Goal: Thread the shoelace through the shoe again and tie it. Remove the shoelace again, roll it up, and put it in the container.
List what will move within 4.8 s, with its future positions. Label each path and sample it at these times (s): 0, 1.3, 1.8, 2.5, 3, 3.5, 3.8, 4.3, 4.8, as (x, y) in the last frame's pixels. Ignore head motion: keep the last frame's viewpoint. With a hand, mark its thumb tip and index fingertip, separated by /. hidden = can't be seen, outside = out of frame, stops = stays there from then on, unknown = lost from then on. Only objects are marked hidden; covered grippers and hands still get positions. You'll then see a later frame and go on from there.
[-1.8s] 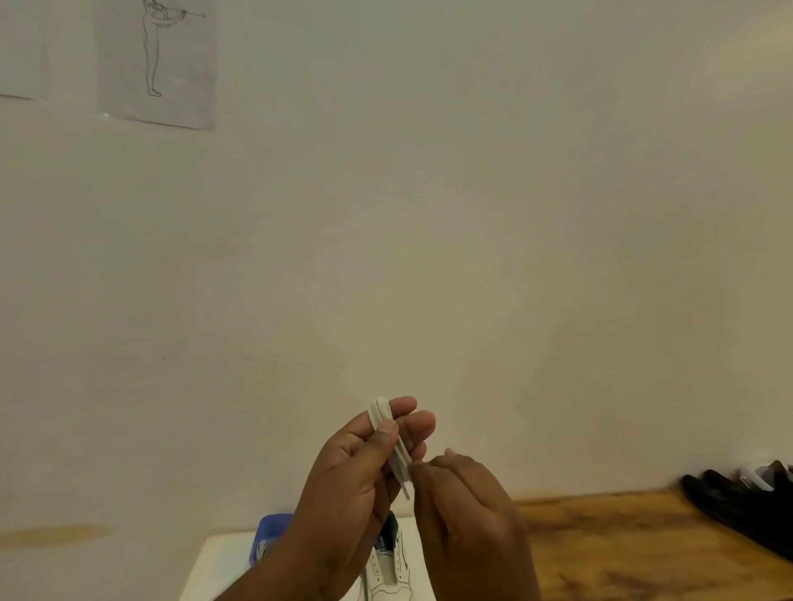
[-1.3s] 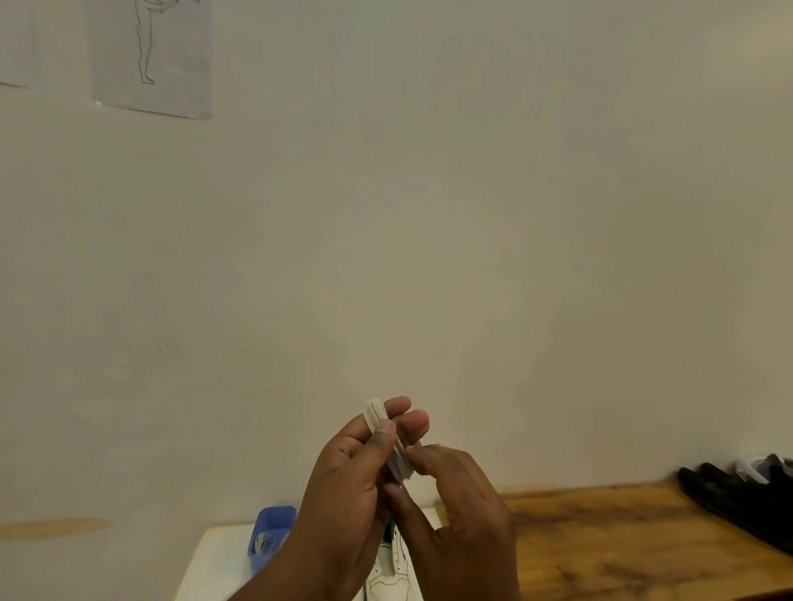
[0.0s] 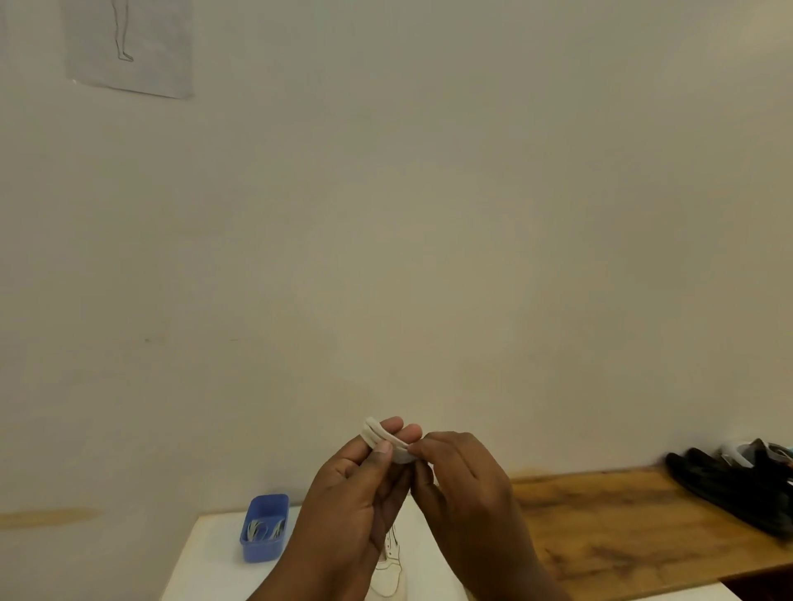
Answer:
white shoelace: (387, 441) (417, 423) (434, 415) (478, 472) (472, 482) (474, 484) (472, 488) (478, 491) (478, 491)
left hand: (385, 450)/(405, 429) (397, 471)/(381, 395) (403, 461)/(394, 395) (461, 490)/(456, 452) (460, 514)/(450, 477) (470, 499)/(465, 466) (474, 493)/(469, 474) (471, 490)/(463, 461) (409, 481)/(391, 442)
right hand: (418, 454)/(415, 446) (424, 448)/(445, 388) (447, 434)/(468, 383) (488, 479)/(491, 457) (482, 483)/(482, 467) (475, 488)/(476, 481) (480, 486)/(478, 482) (472, 479)/(477, 464) (411, 458)/(427, 426)

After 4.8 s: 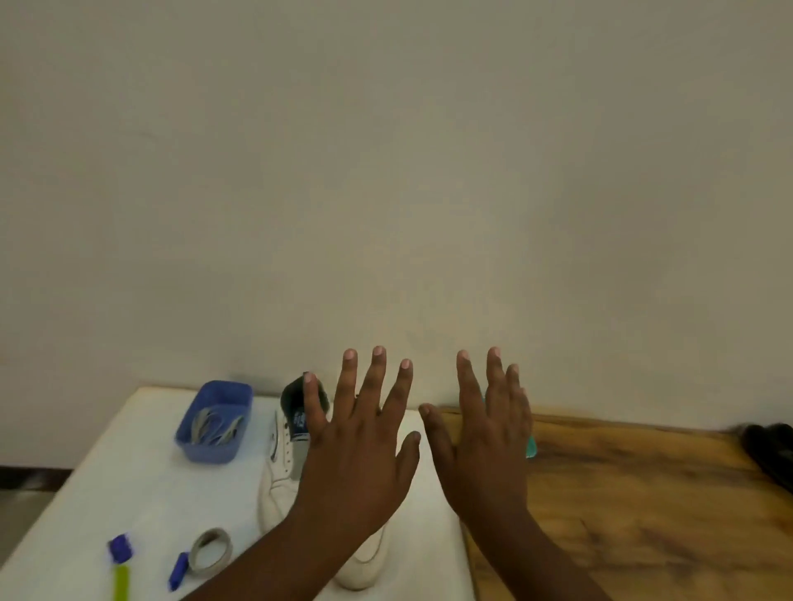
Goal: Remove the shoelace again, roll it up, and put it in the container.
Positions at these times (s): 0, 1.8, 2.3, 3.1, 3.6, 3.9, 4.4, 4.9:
off-white shoelace: (202, 425) hidden (200, 421) (193, 329) (321, 477) (267, 596) (327, 459) (412, 480)
left hand: (418, 436)/(398, 367) (151, 446)/(141, 400) (161, 439)/(136, 408) (198, 360)/(193, 318) (259, 416)/(277, 415) (332, 438)/(349, 440) (162, 356)/(176, 351) (307, 502)/(315, 495)
right hand: (429, 404)/(468, 354) (195, 409)/(197, 396) (187, 412)/(212, 363) (173, 331)/(184, 284) (409, 426)/(394, 403) (309, 507)/(322, 440) (417, 451)/(398, 451) (472, 447)/(478, 420)

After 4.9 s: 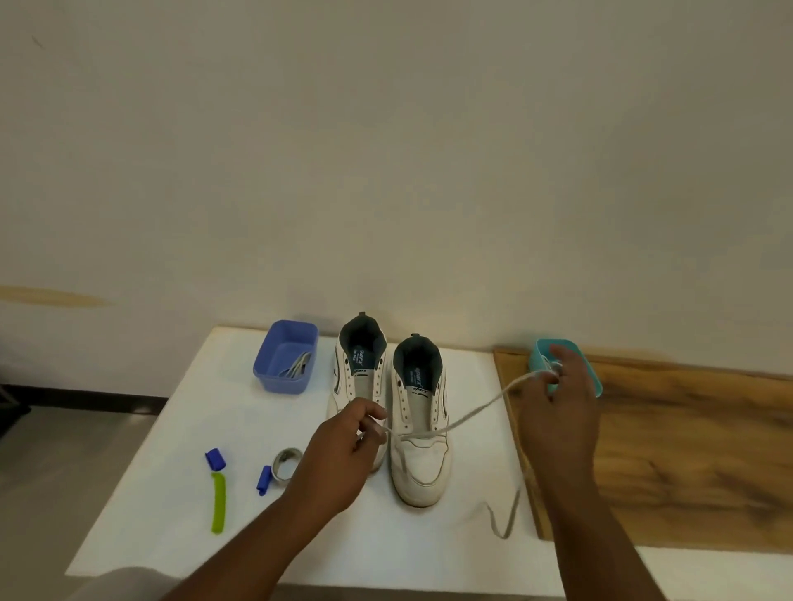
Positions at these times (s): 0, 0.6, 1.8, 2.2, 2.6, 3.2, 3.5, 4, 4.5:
white sneaker: (359, 390) (359, 390) (358, 407) (361, 412) (360, 416) (361, 421) stops
left hand: (378, 424)/(386, 418) (361, 412)/(366, 421) (382, 429)/(370, 410) (368, 436)/(364, 417) (362, 437)/(369, 421) (368, 431)/(370, 424) (368, 432)/(369, 425) (371, 437)/(368, 433) (373, 430)/(366, 424)
right hand: (542, 380)/(549, 354) (401, 421)/(388, 415) (394, 425)/(386, 423) (396, 438)/(390, 443) (400, 439)/(394, 446) (386, 429)/(384, 437) (390, 430)/(388, 441) (386, 435)/(379, 442) (381, 438)/(379, 435)

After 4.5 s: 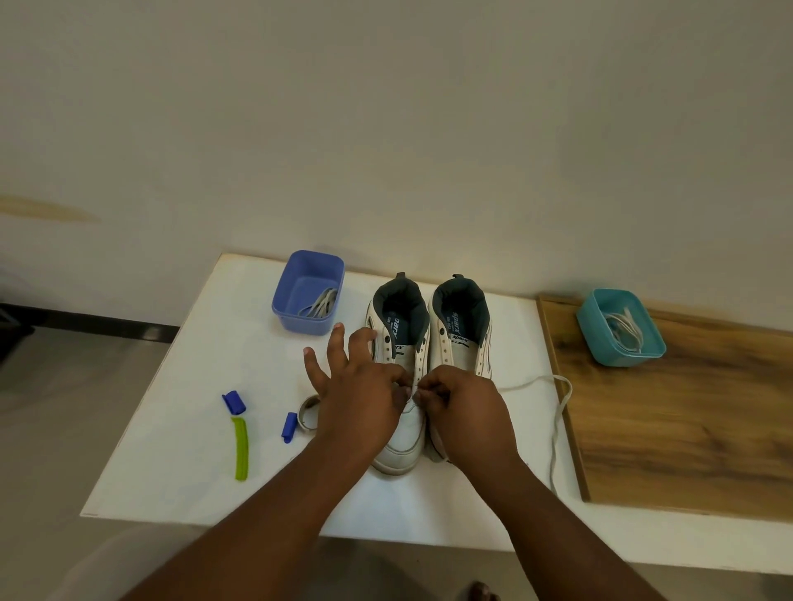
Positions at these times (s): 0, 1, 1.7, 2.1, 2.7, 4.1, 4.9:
off-white shoelace: (529, 382) (502, 387) (501, 384) (421, 390) (446, 387) (421, 393) (503, 395)
left hand: (411, 382)/(402, 374) (337, 290)/(349, 300) (329, 298)/(336, 308) (384, 322)/(412, 317) (335, 297)/(342, 271) (361, 299)/(416, 321) (361, 345)/(367, 355)
right hand: (420, 392)/(417, 387) (391, 405)/(403, 356) (392, 407)/(404, 355) (382, 390)/(398, 324) (343, 426)/(357, 372) (439, 339)/(434, 339) (409, 373)/(404, 375)

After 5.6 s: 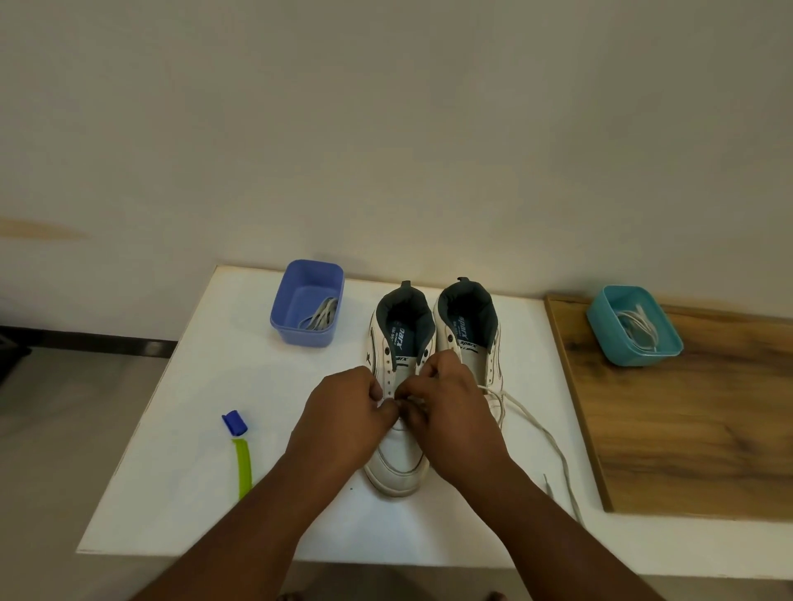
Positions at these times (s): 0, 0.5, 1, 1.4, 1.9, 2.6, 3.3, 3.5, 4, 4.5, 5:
off-white shoelace: (502, 397) (498, 395) (494, 394) (495, 395) (380, 381) (377, 389) (389, 399) (389, 399) (402, 398) (429, 396) (430, 397)
left hand: (394, 397)/(379, 398) (377, 384)/(377, 392) (377, 386)/(382, 385) (377, 398)/(386, 392) (336, 329)/(348, 331) (340, 326)/(344, 354) (382, 385)/(372, 389) (366, 363)/(366, 382) (320, 319)/(336, 287) (324, 311)/(349, 301) (370, 314)/(378, 299)
right hand: (400, 400)/(397, 394) (400, 399)/(399, 402) (398, 394)/(395, 399) (397, 393)/(392, 394) (373, 410)/(394, 383) (392, 400)/(414, 347) (394, 398)/(417, 333) (391, 398)/(411, 343) (439, 403)/(458, 361) (517, 453)/(532, 437) (495, 465)/(503, 454)

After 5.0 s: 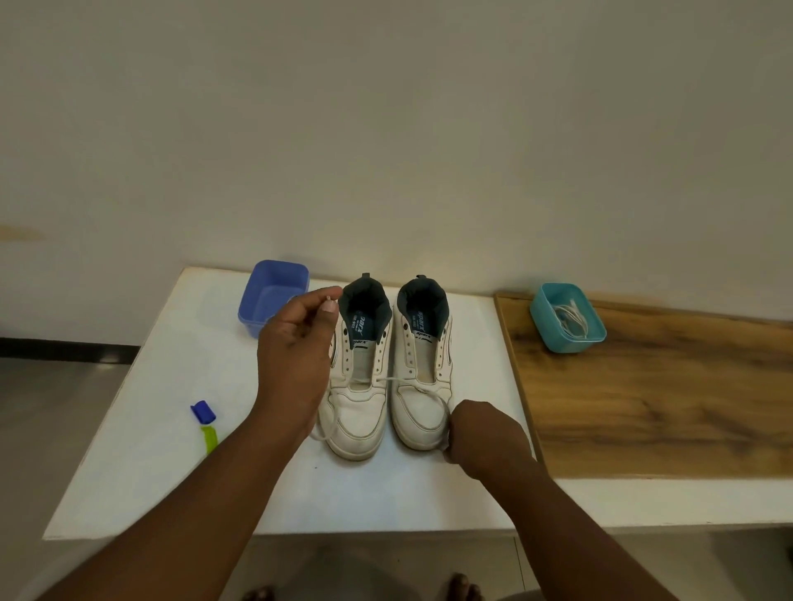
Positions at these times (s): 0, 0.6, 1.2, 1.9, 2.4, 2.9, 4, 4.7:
off-white shoelace: (387, 379) (383, 393) (391, 367) (422, 372) (403, 378) (406, 347) (410, 296) (443, 267)
white sneaker: (359, 371) (359, 371) (359, 371) (359, 371) (359, 371) (359, 371) (359, 359) (359, 355)
left hand: (329, 302)/(337, 289) (328, 284)/(336, 283) (410, 269)/(416, 245) (459, 246)/(479, 252) (456, 237)/(467, 263) (319, 311)/(334, 307) (379, 381)/(379, 382) (386, 388)/(386, 387)
right hand: (448, 442)/(455, 433) (418, 341)/(422, 344) (439, 268)/(412, 254) (493, 263)/(464, 226) (469, 232)/(438, 228) (470, 172)/(442, 179) (442, 153)/(419, 153) (495, 94)/(465, 92)

